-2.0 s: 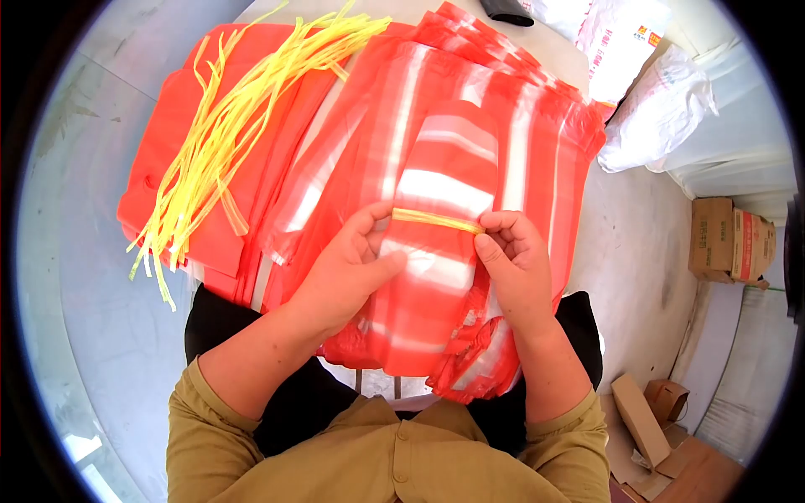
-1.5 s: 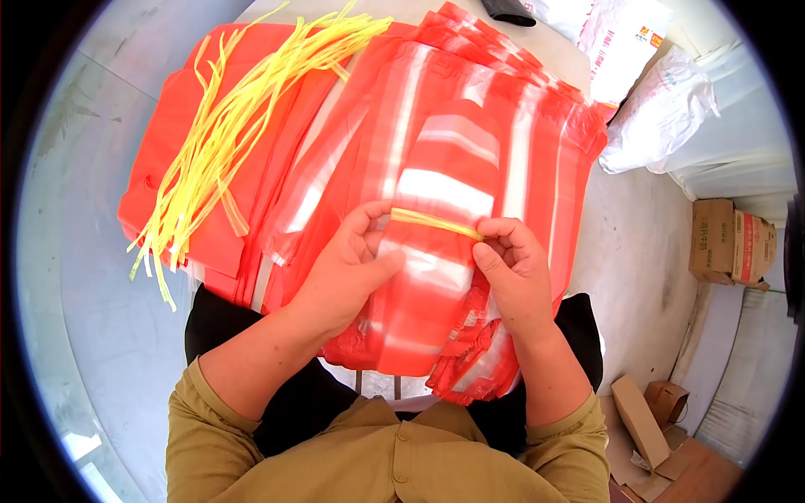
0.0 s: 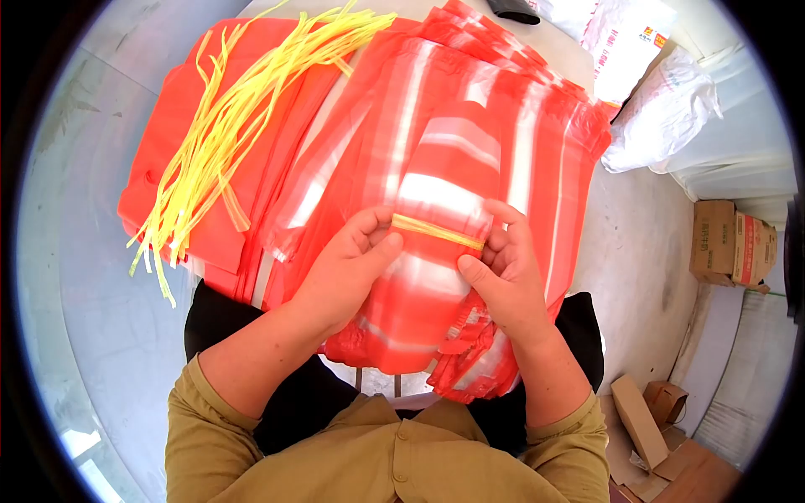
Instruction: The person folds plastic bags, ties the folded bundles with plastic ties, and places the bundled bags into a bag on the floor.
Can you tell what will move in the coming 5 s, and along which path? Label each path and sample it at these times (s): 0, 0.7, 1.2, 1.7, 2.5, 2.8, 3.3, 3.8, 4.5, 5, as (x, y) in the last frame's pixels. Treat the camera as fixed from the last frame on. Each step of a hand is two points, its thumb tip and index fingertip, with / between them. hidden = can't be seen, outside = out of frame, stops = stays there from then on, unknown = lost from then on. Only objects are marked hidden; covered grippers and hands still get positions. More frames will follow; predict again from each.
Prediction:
red-and-white bag bundle with yellow tie: (438, 235) (458, 234) (460, 230) (546, 342) (567, 402) (542, 371) (544, 365) (530, 354) (537, 364) (569, 366)
left hand: (397, 233)/(406, 215) (426, 281)/(424, 220) (428, 291)/(415, 194) (478, 431)/(486, 330) (523, 454)/(537, 452) (524, 452)/(537, 451) (522, 450)/(534, 450) (523, 448)/(535, 449) (524, 446)/(536, 448) (519, 460)/(529, 454)
right hand: (458, 261)/(480, 204) (492, 231)/(518, 184) (476, 249)/(517, 184) (554, 346)/(568, 275) (553, 419)/(571, 400) (525, 387)/(543, 368) (519, 380)/(543, 367) (502, 373)/(502, 366) (523, 372)/(547, 349) (597, 359)/(592, 347)

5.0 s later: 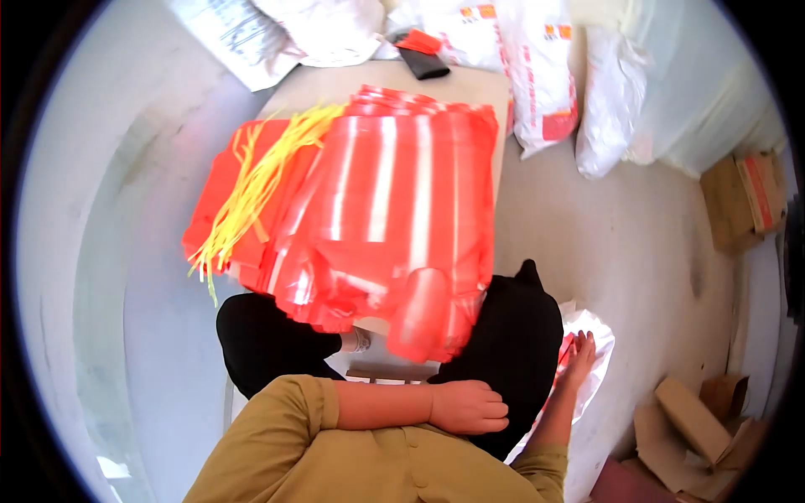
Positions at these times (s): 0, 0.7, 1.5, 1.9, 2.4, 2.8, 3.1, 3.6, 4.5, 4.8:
batch of red-and-white striped plastic bags: (402, 201) (402, 201) (402, 201) (402, 201) (402, 201) (402, 201) (402, 201) (402, 201) (402, 216) (399, 219)
left hand: (483, 427)/(493, 421) (250, 326)/(249, 323) (277, 345)/(283, 358) (319, 393)/(316, 382) (387, 485)/(380, 457) (362, 451)/(393, 470) (353, 461)/(393, 490) (367, 420)/(381, 415) (280, 263)/(301, 252) (296, 301)/(300, 277)
right hand: (591, 339)/(588, 331) (529, 279)/(539, 266) (533, 294)/(545, 278) (516, 292)/(515, 282) (326, 416)/(330, 424) (322, 441)/(330, 434) (327, 448)/(331, 436) (359, 382)/(356, 369) (348, 284)/(351, 269) (323, 291)/(325, 273)

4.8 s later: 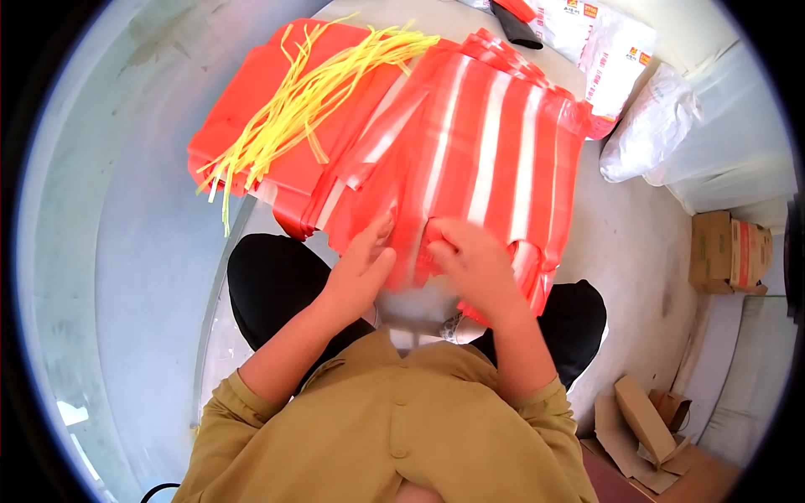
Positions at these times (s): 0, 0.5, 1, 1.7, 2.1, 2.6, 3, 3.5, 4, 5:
batch of red-and-white striped plastic bags: (481, 176) (484, 172) (485, 171) (487, 165) (487, 155) (484, 171) (486, 173) (486, 165) stops
left hand: (391, 252)/(386, 220) (417, 228)/(430, 188) (425, 237)/(441, 198) (455, 207)/(459, 182) (418, 154)/(408, 143) (412, 256)/(385, 197) (431, 243)/(416, 178) (472, 213)/(486, 195) (475, 227)/(497, 218) (482, 217)/(489, 212)
right hand: (437, 247)/(438, 225) (499, 253)/(496, 231) (494, 252)/(497, 244) (496, 226)/(502, 206) (518, 210)/(516, 201) (500, 252)/(496, 239) (491, 262)/(488, 256) (485, 265)/(487, 253) (499, 238)/(501, 227) (577, 226)/(586, 207)

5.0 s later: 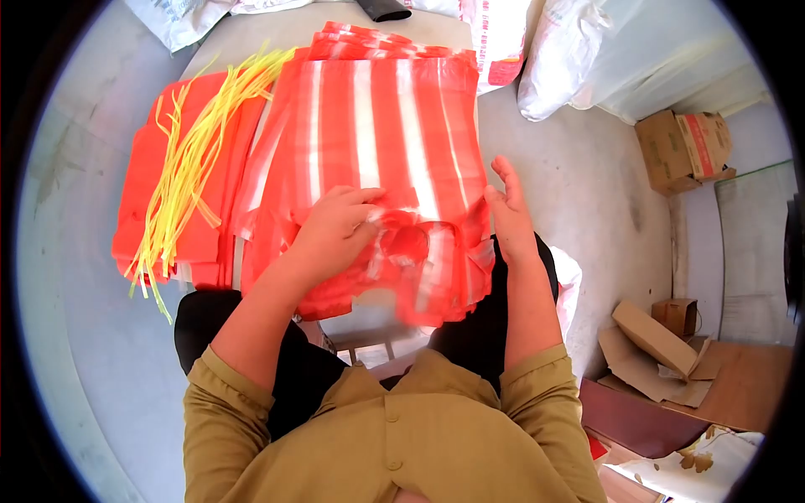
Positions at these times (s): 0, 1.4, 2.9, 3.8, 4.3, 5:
left hand: (371, 223)/(378, 215) (379, 224)/(374, 225) (375, 239)/(382, 230) (372, 250)/(387, 233) (367, 251)/(380, 239) (378, 237)/(383, 228)
right hand: (490, 189)/(496, 163) (487, 246)/(494, 206) (508, 284)/(493, 294) (426, 219)/(412, 214) (409, 205)/(398, 198) (396, 207)/(384, 194)

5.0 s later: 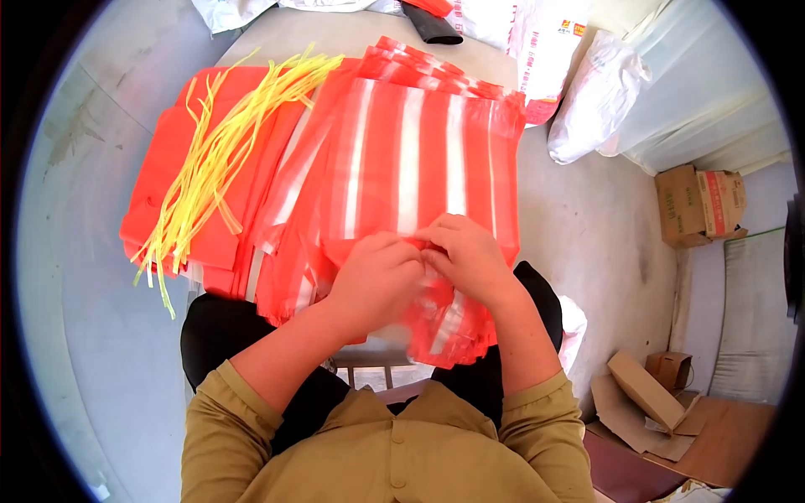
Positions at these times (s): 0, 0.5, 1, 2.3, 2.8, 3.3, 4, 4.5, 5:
batch of red-and-white striped plastic bags: (421, 180) (420, 183) (418, 178) (395, 192) (412, 200) (417, 194) (398, 190) stops
left hand: (410, 280)/(418, 273) (411, 254)/(404, 253) (396, 271)/(408, 247) (324, 205)/(318, 202) (321, 204)/(317, 204) (319, 200)/(313, 200) (320, 201)/(312, 204) (316, 204)/(307, 192) (314, 206)/(303, 189)
right hand: (431, 251)/(421, 235) (441, 287)/(433, 272) (442, 270)/(428, 244) (441, 216)/(438, 209) (482, 266)/(502, 237) (505, 252)/(516, 230) (414, 193)/(420, 191) (419, 195)/(431, 197) (436, 251)/(425, 215)

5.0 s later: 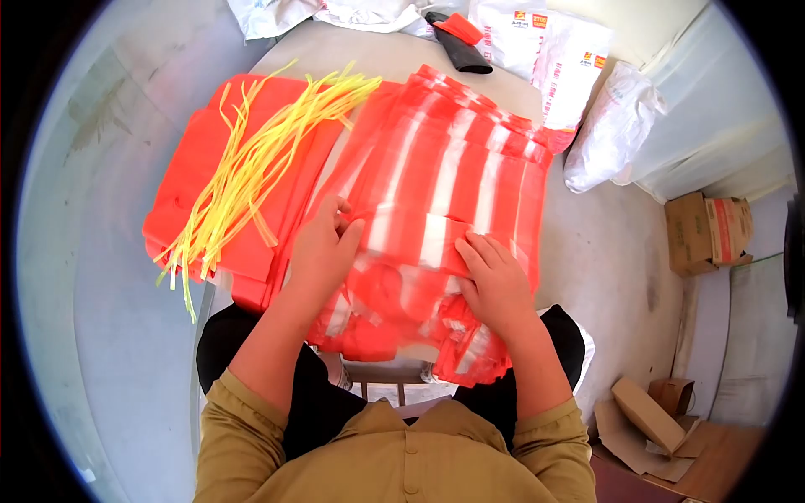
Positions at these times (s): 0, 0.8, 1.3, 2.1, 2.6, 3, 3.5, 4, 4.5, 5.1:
batch of red-and-white striped plastic bags: (435, 220) (430, 224) (442, 228) (448, 229) (442, 224) (442, 241) (458, 222) (461, 219) (485, 215) (464, 240)
left hand: (357, 228)/(347, 210) (344, 254)/(353, 225) (363, 215)/(355, 185) (361, 209)/(351, 179) (376, 248)/(403, 208) (377, 239)/(379, 204) (426, 242)/(446, 208) (424, 231)/(440, 210) (420, 235)/(427, 213) (446, 284)/(427, 231)
right hand: (470, 277)/(463, 244) (483, 286)/(464, 258) (514, 248)/(513, 235) (483, 283)/(488, 245) (494, 267)/(481, 234) (524, 259)/(508, 246) (468, 257)/(468, 218) (488, 247)/(477, 221) (564, 221)/(577, 195) (490, 246)/(494, 206)

